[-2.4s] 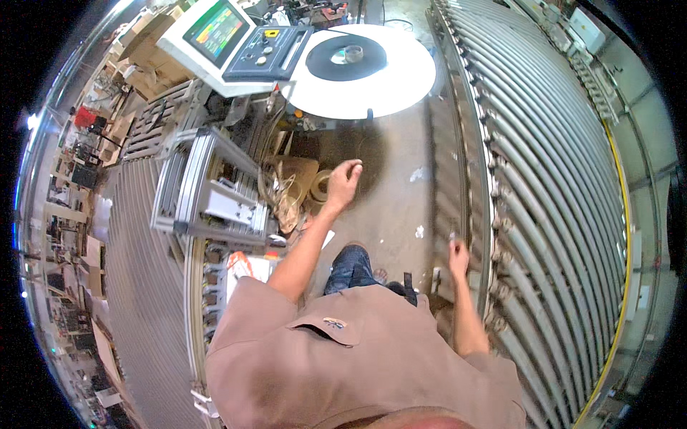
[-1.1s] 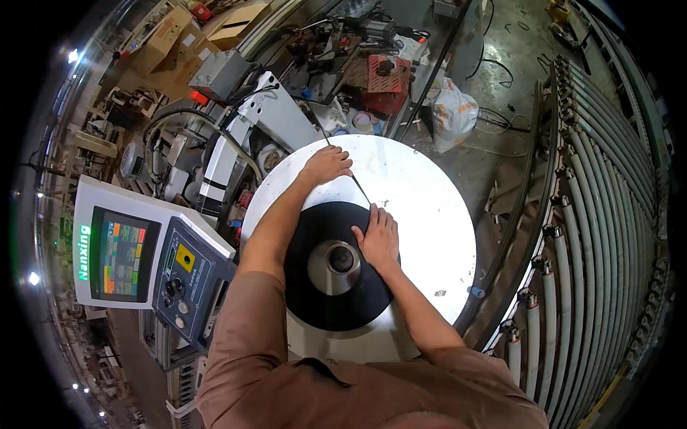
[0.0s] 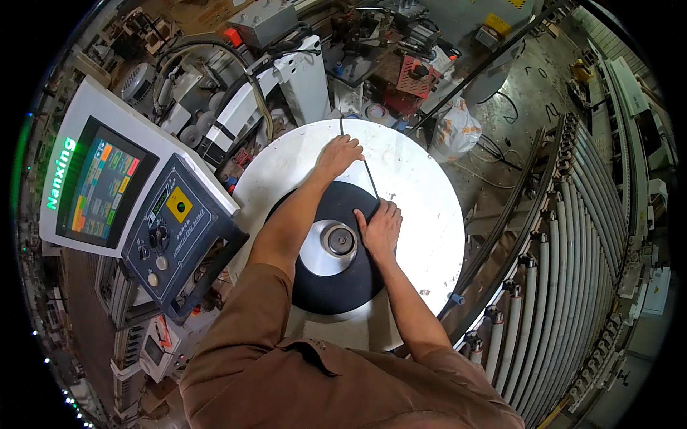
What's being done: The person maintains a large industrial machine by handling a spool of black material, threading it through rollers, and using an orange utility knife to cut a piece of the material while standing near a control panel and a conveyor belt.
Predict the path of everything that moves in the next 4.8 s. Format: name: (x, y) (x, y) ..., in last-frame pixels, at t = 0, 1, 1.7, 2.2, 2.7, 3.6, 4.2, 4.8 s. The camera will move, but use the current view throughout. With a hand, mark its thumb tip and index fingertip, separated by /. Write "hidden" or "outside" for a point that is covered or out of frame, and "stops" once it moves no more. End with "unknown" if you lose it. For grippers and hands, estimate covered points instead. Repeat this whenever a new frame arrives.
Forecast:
left hand: (362, 160)/(356, 155) (353, 163)/(346, 160) (335, 191)/(328, 191) (314, 178)/(314, 173) (316, 189)/(310, 177) (314, 192)/(307, 178) (381, 222)/(355, 211) (378, 221)/(355, 209)
right hand: (359, 212)/(384, 201) (359, 211)/(383, 202) (360, 213)/(385, 206) (368, 216)/(391, 208) (369, 226)/(386, 206) (368, 230)/(382, 208) (400, 239)/(395, 214) (441, 227)/(443, 212)

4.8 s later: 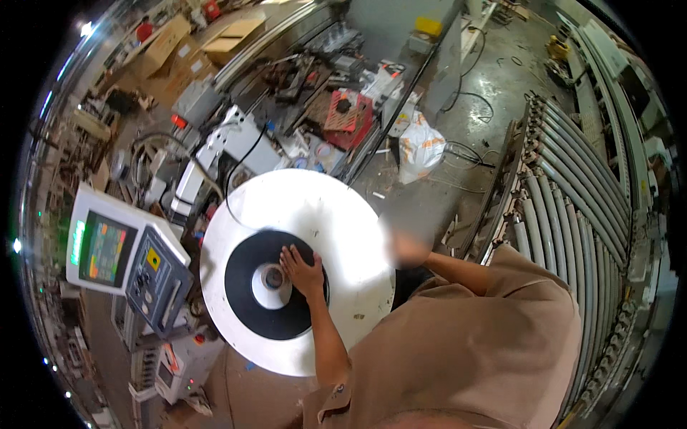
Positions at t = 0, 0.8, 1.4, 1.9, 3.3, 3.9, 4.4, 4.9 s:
left hand: (315, 254)/(292, 246) (307, 256)/(286, 251) (295, 173)/(277, 171) (205, 77)/(190, 83) (197, 87)/(188, 95) stops
right hand: (384, 253)/(389, 237) (438, 185)/(436, 187) (442, 169)/(443, 168) (407, 100)/(408, 103) (392, 63)/(390, 72) (368, 30)/(369, 32) (321, 41)/(319, 42) (319, 46)/(322, 47)

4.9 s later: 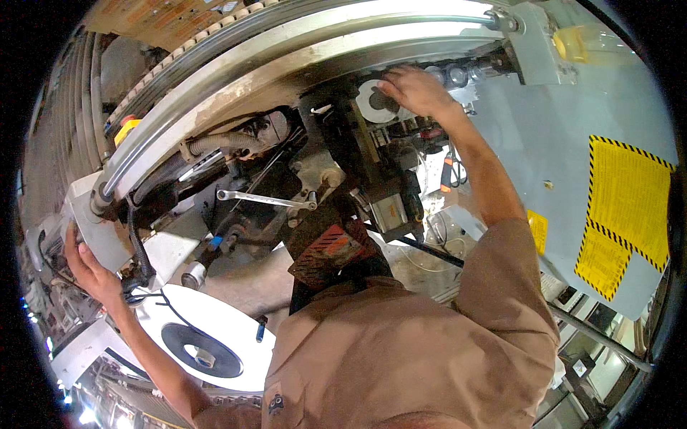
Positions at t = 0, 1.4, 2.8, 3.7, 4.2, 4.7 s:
long black edge-banding strip: hidden (363, 214) (299, 309) (263, 312) (256, 356) (251, 352)
left hand: (80, 244)/(72, 227) (85, 236)/(72, 222) (173, 402)/(161, 373) (144, 403)/(139, 382) (234, 419)/(197, 364) (269, 374)/(255, 340)
right hand: (383, 86)/(388, 76) (273, 338)/(260, 340) (303, 320)/(310, 303) (329, 293)/(327, 286) (275, 355)/(281, 337) (274, 356)/(279, 343)

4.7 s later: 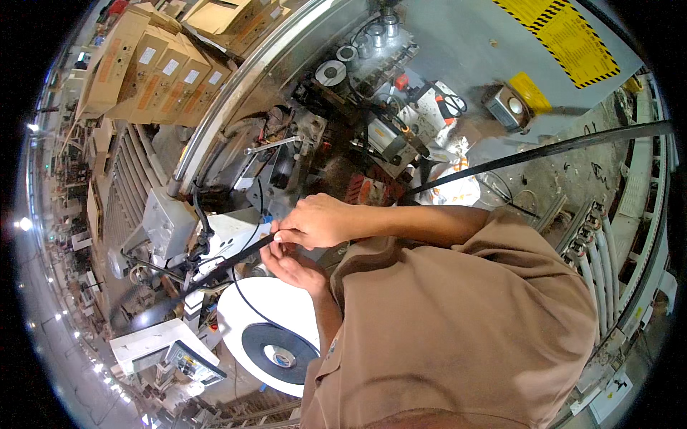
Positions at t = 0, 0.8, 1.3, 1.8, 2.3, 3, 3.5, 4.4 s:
long black edge-banding strip: (264, 240) (427, 215) (418, 156) (500, 165) (532, 235) (547, 248) (568, 269) (582, 221)
left hand: (279, 262)/(273, 239) (167, 327)/(167, 323) (203, 288)/(207, 274) (411, 247)/(409, 246) (507, 249)/(499, 222) (536, 234)/(533, 226) (567, 265)/(557, 258) (547, 220)/(543, 210)
right hand: (282, 240)/(294, 241) (478, 201)/(483, 198) (496, 195)/(485, 202) (512, 210)/(497, 209) (534, 216)/(524, 210) (557, 266)/(549, 267) (579, 276)/(571, 277) (609, 251)/(596, 255)

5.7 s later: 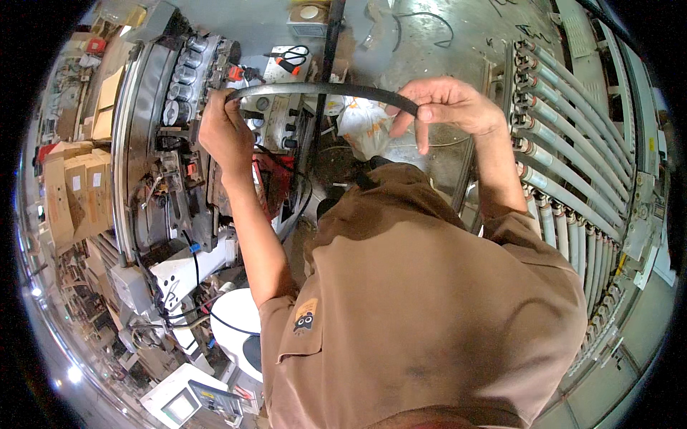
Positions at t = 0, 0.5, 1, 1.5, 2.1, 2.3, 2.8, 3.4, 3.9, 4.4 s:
long black edge-banding strip: (322, 88) (342, 89) (394, 117) (362, 100) (388, 126) (382, 121) (371, 104) (390, 93) (453, 16) (375, 123)
left hand: (232, 95)/(233, 94) (281, 90)/(292, 93) (384, 160)/(382, 165) (320, 102)/(320, 89) (359, 136)/(359, 138) (368, 130)/(371, 140) (374, 154)/(369, 143) (304, 112)/(305, 110) (326, 164)/(319, 159) (260, 139)/(258, 142)
right hand: (425, 117)/(390, 114) (416, 151)/(366, 139) (402, 68)/(394, 62) (400, 109)/(398, 139) (395, 115)/(408, 124) (405, 104)/(409, 135) (368, 82)/(380, 85) (423, 94)/(423, 103) (490, 6)/outside (381, 119)/(390, 139)

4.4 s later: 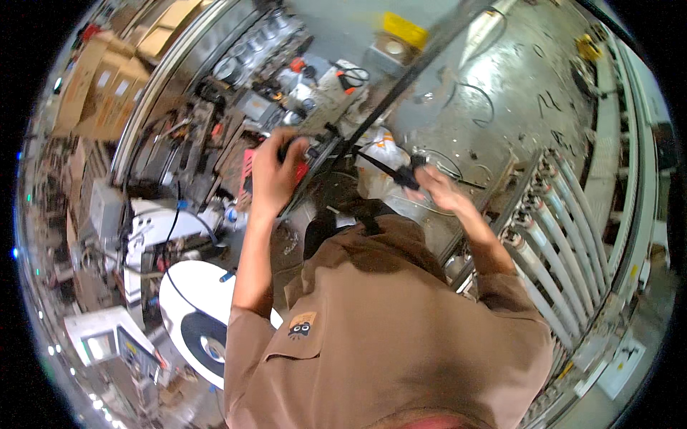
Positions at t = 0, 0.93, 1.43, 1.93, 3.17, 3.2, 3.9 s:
long black edge-banding strip: (407, 175) (437, 124) (415, 130) (386, 185) (487, 189) (488, 192) (557, 152)
left hand: (304, 142)/(299, 143) (363, 201)/(357, 192) (370, 193)/(363, 186) (333, 158)/(334, 158) (415, 222)/(409, 220) (420, 216)/(412, 216) (513, 160)/(507, 154)
right hand: (412, 173)/(410, 193) (414, 127)/(409, 112) (448, 135)/(409, 102) (391, 200)/(365, 183) (471, 193)/(478, 191) (471, 197)/(476, 198) (569, 145)/(564, 140)

